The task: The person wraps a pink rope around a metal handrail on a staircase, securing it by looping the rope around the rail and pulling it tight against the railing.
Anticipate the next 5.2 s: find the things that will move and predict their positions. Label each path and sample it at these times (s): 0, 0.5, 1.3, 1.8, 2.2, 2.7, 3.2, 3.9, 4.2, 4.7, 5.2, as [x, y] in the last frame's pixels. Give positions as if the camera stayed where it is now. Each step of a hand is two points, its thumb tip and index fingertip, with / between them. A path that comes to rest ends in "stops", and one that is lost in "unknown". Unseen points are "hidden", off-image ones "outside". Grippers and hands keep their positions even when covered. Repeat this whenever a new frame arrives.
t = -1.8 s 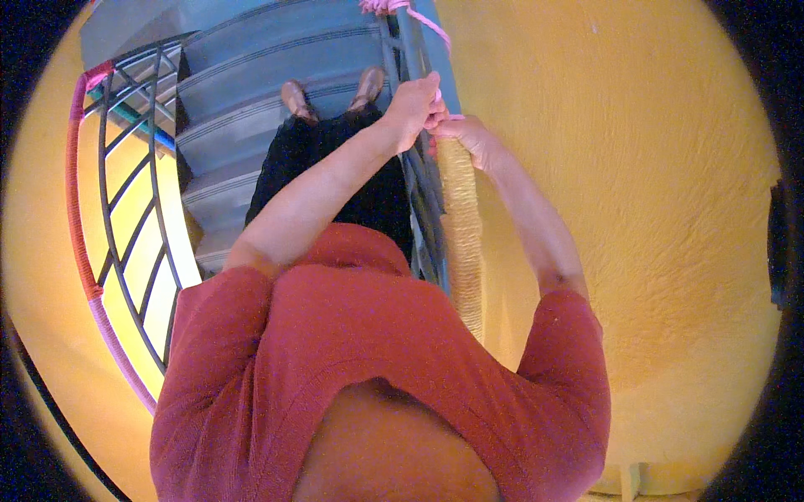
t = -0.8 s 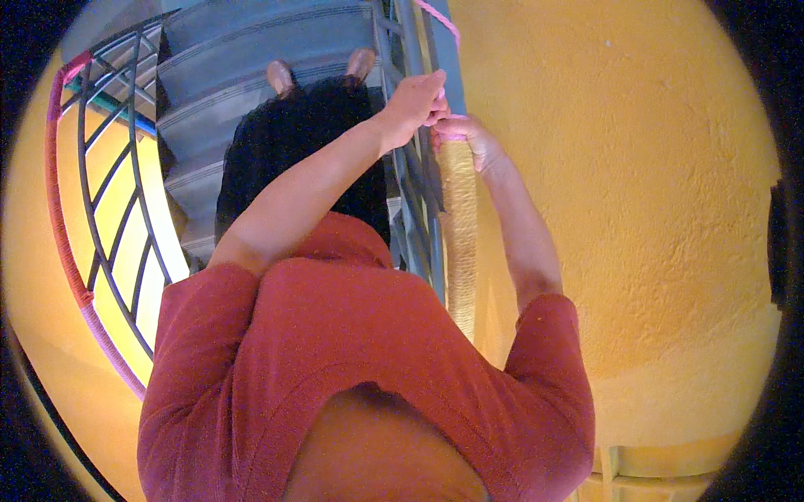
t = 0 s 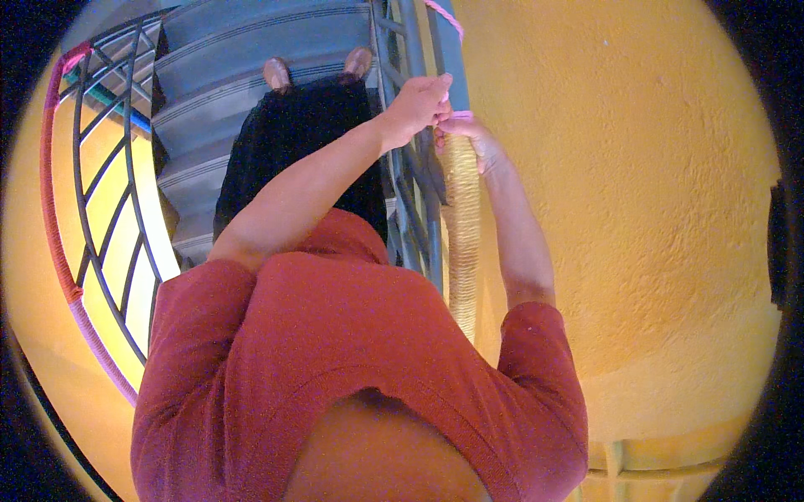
pink rope: [450, 19] [441, 14] outside outside outside outside outside outside outside outside outside
left hand: [453, 77]/[443, 100] [450, 103]/[443, 116] [428, 112]/[429, 109] [391, 110]/[392, 111] [400, 114]/[406, 116] [426, 106]/[433, 104] [448, 113]/[444, 116] [443, 114]/[442, 122] [441, 114]/[443, 119] [442, 114]/[444, 114] [447, 117]/[448, 120]
right hand: [444, 123]/[439, 123] [466, 123]/[472, 110] [459, 97]/[437, 108] [413, 114]/[415, 114] [415, 111]/[409, 114] [427, 119]/[424, 120] [425, 122]/[430, 119] [463, 118]/[452, 130] [463, 113]/[444, 129] [478, 98]/[463, 101] [506, 95]/[493, 102]

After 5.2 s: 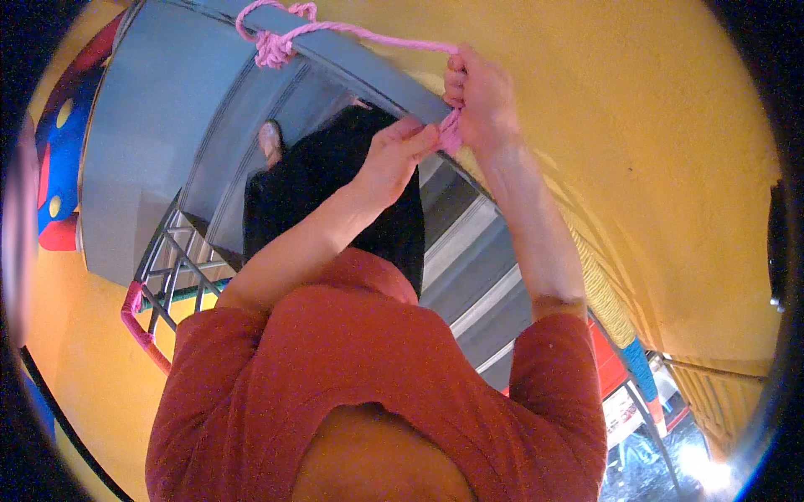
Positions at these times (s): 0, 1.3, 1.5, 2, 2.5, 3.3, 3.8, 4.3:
pink rope: [274, 49] [276, 87] [278, 84] [283, 76] [264, 63] [256, 61] [240, 59] [242, 60]
left hand: [432, 127]/[437, 126] [448, 93]/[419, 85] [452, 81]/[422, 77] [409, 68]/[408, 75] [418, 134]/[421, 151] [416, 150]/[418, 159] [413, 134]/[418, 128] [415, 115]/[413, 102]
right hand: [459, 45]/[456, 67] [368, 147]/[379, 146] [365, 135]/[379, 139] [346, 176]/[361, 173] [404, 195]/[401, 181] [432, 122]/[444, 123] [421, 120]/[413, 135] [429, 113]/[423, 117]

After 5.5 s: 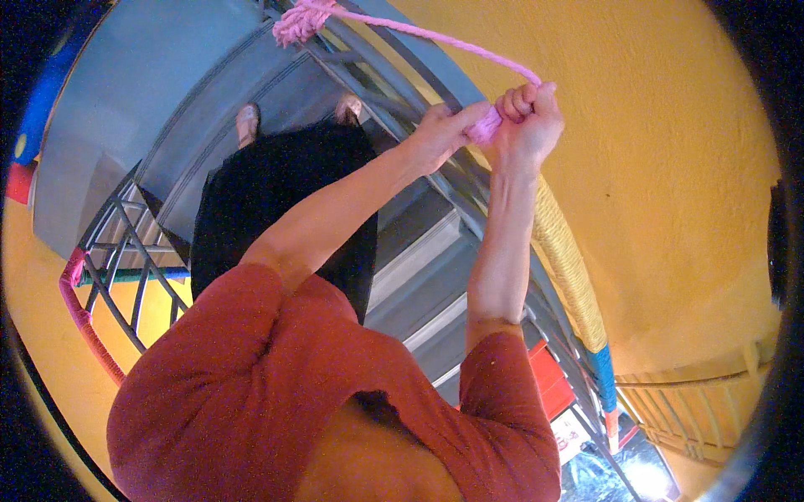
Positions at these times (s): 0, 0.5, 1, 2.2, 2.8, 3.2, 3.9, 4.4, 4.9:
pink rope: [304, 21] [317, 9] [308, 23] [307, 18] [321, 15] [322, 22] outside outside [357, 0]
left hand: [484, 109]/[490, 111] [439, 120]/[428, 106] [410, 153]/[396, 158] [422, 132]/[426, 129] [437, 122]/[472, 94] [439, 145]/[468, 119] [462, 116]/[438, 104] [463, 107]/[445, 102] [489, 96]/[481, 100]
right hand: [546, 80]/[535, 96] [465, 104]/[456, 112] [413, 141]/[422, 149] [428, 125]/[436, 120] [440, 142]/[447, 129] [440, 142]/[447, 133] [469, 97]/[469, 94] [444, 171]/[441, 157] [499, 92]/[474, 89]

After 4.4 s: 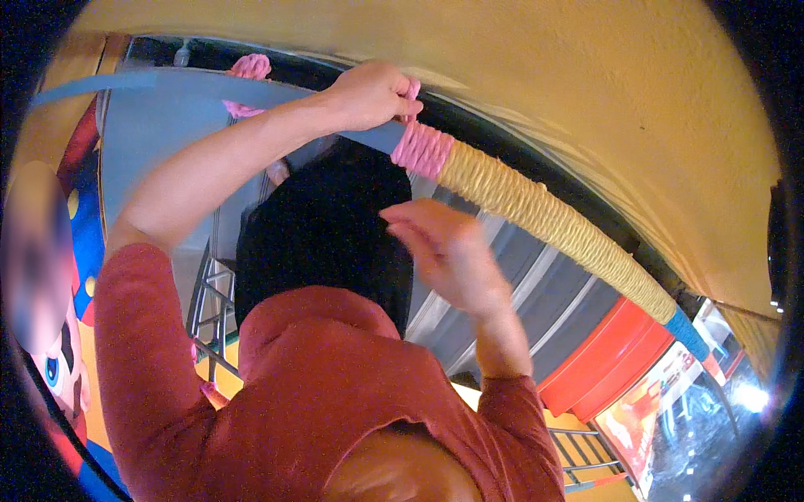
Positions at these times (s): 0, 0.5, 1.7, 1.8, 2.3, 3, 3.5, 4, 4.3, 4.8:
pink rope: [250, 69] [227, 114] [240, 65] [232, 61] [254, 49] [70, 183] [165, 329] [307, 188] [350, 133] [366, 60]
left hand: [419, 111]/[399, 115] [417, 110]/[416, 114] [278, 28]/[261, 43] [265, 47]/[255, 32] [243, 77]/[251, 64] [23, 221]/[28, 183] [130, 324]/[134, 305] [302, 161]/[319, 155] [352, 79]/[369, 85] [347, 65]/[379, 41]
right hand: [406, 223]/[398, 208] [432, 91]/[407, 99] [398, 123]/[414, 121] [396, 126]/[412, 118] [390, 120]/[411, 105] [399, 116]/[415, 109] [396, 121]/[408, 103] [396, 136]/[408, 91] [398, 142]/[406, 82] [401, 144]/[390, 86]

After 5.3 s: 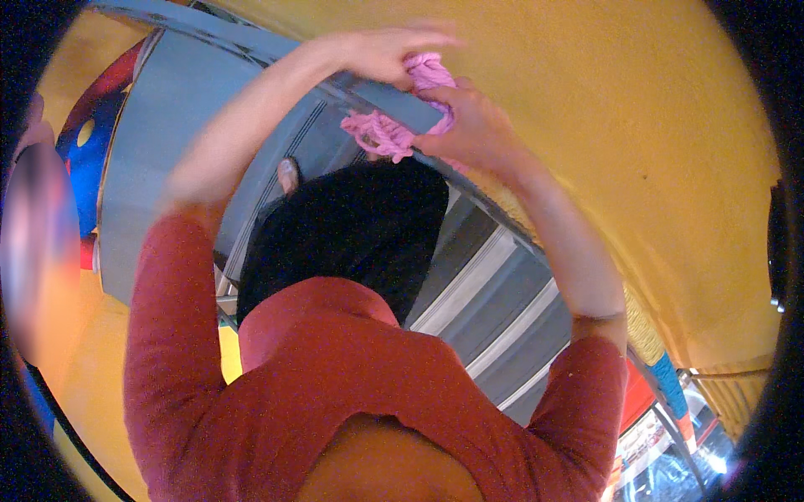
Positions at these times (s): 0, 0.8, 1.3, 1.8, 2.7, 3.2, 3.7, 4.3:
pink rope: [427, 78] [31, 252] [136, 319] [307, 74] [415, 77] [420, 64] hidden [121, 270]
right hand: [414, 142]/[420, 97] [409, 137]/[428, 80] [408, 134]/[423, 91] [417, 138]/[435, 75] [421, 140]/[433, 78] [419, 130]/[425, 64] [412, 127]/[413, 59] [404, 126]/[389, 66]

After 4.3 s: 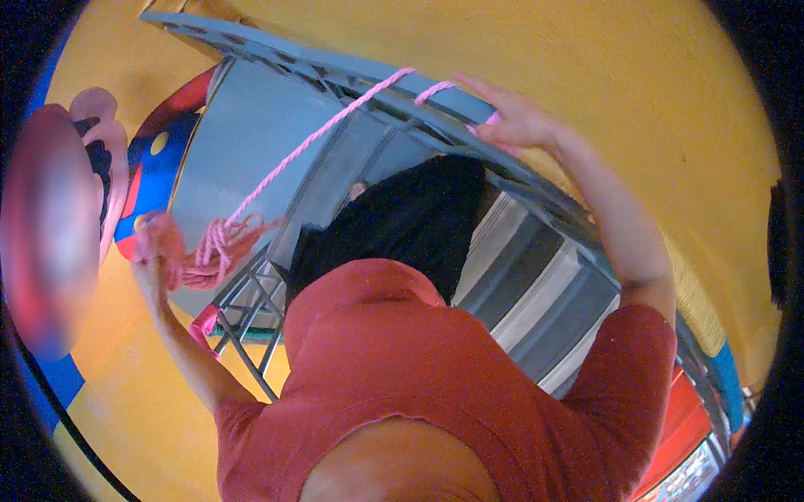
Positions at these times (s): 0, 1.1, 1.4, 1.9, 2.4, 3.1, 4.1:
pink rope: [201, 254] [389, 50] [376, 75] [381, 68] [353, 91] [421, 60] [416, 47]
left hand: [152, 241]/[156, 238] [376, 59]/[376, 56] [373, 85]/[368, 74] [365, 92]/[355, 90] [333, 98]/[336, 94] [395, 57]/[411, 51] [321, 93]/[311, 59]
right hand: [479, 132]/[459, 80] [493, 128]/[474, 81] [497, 121]/[474, 75] [501, 122]/[481, 78] [494, 121]/[472, 75] [507, 136]/[484, 91] [505, 142]/[481, 96]

